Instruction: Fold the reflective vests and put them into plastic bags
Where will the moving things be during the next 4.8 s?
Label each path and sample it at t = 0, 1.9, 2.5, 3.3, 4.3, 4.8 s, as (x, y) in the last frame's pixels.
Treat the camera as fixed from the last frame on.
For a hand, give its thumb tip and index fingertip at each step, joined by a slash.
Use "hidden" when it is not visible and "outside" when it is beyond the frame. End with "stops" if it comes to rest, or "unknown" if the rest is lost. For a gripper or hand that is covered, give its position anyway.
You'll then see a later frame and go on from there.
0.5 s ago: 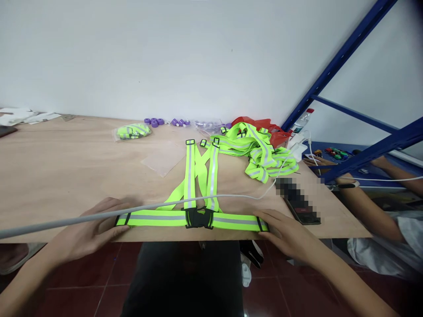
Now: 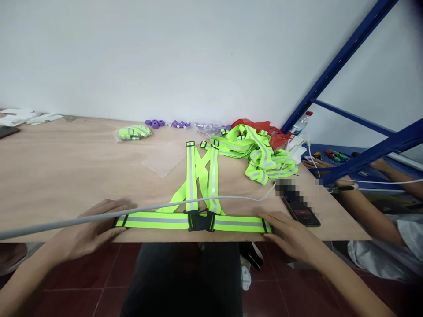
left hand: (124, 225)/(136, 208) (141, 227)/(142, 212) (143, 223)/(144, 211) (159, 229)/(157, 205) (162, 215)/(166, 203) (152, 210)/(156, 202)
right hand: (267, 230)/(254, 214) (260, 226)/(256, 211) (258, 233)/(261, 218) (242, 235)/(245, 215) (242, 228)/(239, 209) (254, 228)/(253, 209)

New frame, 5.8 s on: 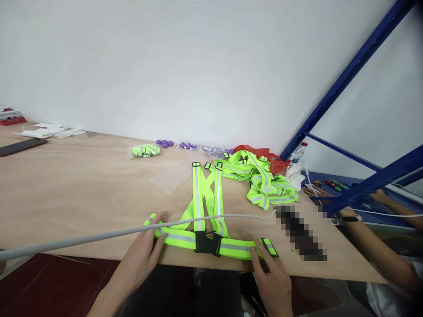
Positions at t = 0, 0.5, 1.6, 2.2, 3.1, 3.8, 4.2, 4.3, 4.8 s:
left hand: (163, 231)/(163, 211) (163, 230)/(166, 215) (162, 227)/(168, 213) (231, 256)/(238, 243) (225, 257)/(239, 236) (228, 263)/(237, 235) (226, 266)/(235, 237) (224, 267)/(234, 237) (224, 270)/(232, 245)
right hand: (259, 256)/(246, 248) (254, 250)/(260, 233) (257, 252)/(256, 240) (250, 253)/(251, 235) (238, 256)/(232, 238) (242, 258)/(233, 254) (238, 258)/(230, 256) (235, 259)/(228, 258) (235, 264)/(228, 264)

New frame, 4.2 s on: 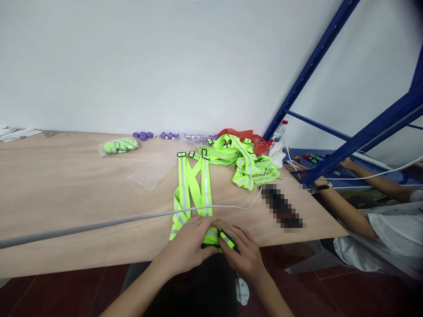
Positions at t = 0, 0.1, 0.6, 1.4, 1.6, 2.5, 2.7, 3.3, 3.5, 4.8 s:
left hand: (214, 250)/(220, 222) (213, 251)/(220, 222) (212, 254)/(219, 229) (197, 261)/(221, 240) (206, 263)/(222, 238) (223, 253)/(222, 220) (224, 253)/(225, 223) (227, 254)/(230, 228) (225, 255)/(227, 227) (212, 254)/(214, 230)
right hand: (225, 241)/(216, 241) (222, 242)/(215, 242) (222, 247)/(215, 248) (234, 248)/(221, 240) (242, 242)/(229, 230) (228, 213)/(221, 207) (239, 215)/(237, 209) (242, 219)/(238, 214) (244, 219)/(240, 214) (211, 222)/(210, 227)

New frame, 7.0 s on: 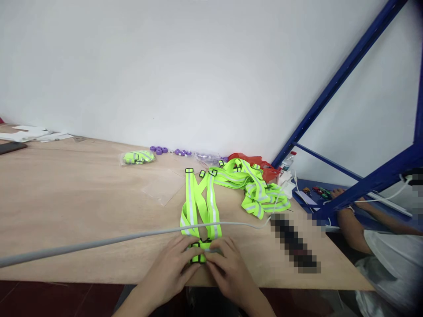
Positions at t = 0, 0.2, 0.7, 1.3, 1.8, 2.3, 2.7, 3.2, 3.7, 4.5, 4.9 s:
left hand: (195, 260)/(207, 254) (195, 261)/(206, 255) (193, 262)/(204, 251) (193, 259)/(202, 245) (191, 258)/(198, 244) (187, 258)/(194, 247) (186, 258)/(194, 255) (183, 259)/(200, 254) (183, 258)/(200, 243) (185, 258)/(201, 246) (185, 258)/(200, 247)
right hand: (211, 259)/(203, 259) (217, 259)/(206, 254) (221, 261)/(210, 251) (223, 263)/(218, 249) (223, 264)/(216, 252) (224, 264)/(212, 251) (221, 264)/(209, 251) (224, 263)/(211, 252) (224, 262)/(214, 244) (221, 261)/(214, 246) (223, 263)/(215, 248)

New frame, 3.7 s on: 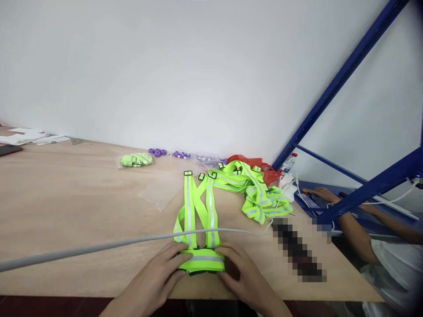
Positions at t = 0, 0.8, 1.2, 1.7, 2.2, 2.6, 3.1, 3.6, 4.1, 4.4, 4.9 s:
neon yellow reflective strap vest: (199, 231) (198, 231) (198, 230) (198, 231) (198, 230) (199, 230) (199, 230) (200, 230) (200, 230) (200, 233) (201, 241)
left hand: (181, 268)/(198, 252) (182, 267)/(199, 255) (182, 267)/(199, 256) (183, 268)/(196, 259) (184, 268)/(198, 256) (183, 268)/(197, 258) (183, 267)/(194, 261) (179, 267)/(195, 257) (189, 267)/(203, 245) (191, 283)/(201, 256) (191, 287)/(197, 265)
right hand: (223, 271)/(214, 251) (221, 270)/(214, 254) (222, 273)/(215, 256) (220, 277)/(214, 257) (217, 275)/(211, 252) (220, 276)/(211, 256) (220, 273)/(212, 251) (216, 282)/(212, 252) (214, 283)/(207, 251) (209, 283)/(206, 255) (211, 284)/(204, 271)

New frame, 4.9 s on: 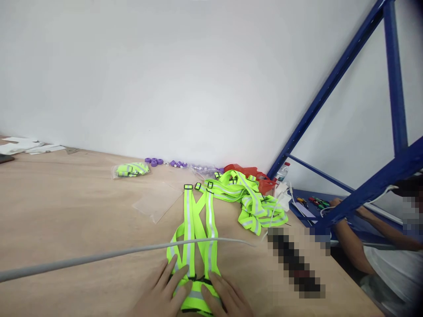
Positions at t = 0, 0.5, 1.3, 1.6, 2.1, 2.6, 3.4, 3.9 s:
neon yellow reflective strap vest: (197, 255) (197, 257) (199, 240) (200, 241) (199, 241) (199, 238) (198, 252) (199, 258)
left hand: (185, 307)/(192, 282) (194, 315)/(193, 284) (194, 251)/(191, 253) (193, 251)/(193, 243) (192, 253)/(196, 240) (189, 250)/(191, 252) (180, 292)/(186, 288) (192, 292)/(193, 282)
right hand: (207, 304)/(200, 289) outside/(203, 287) (207, 254)/(206, 258) (206, 255)/(205, 256) (206, 257)/(201, 246) (206, 274)/(198, 256) unknown

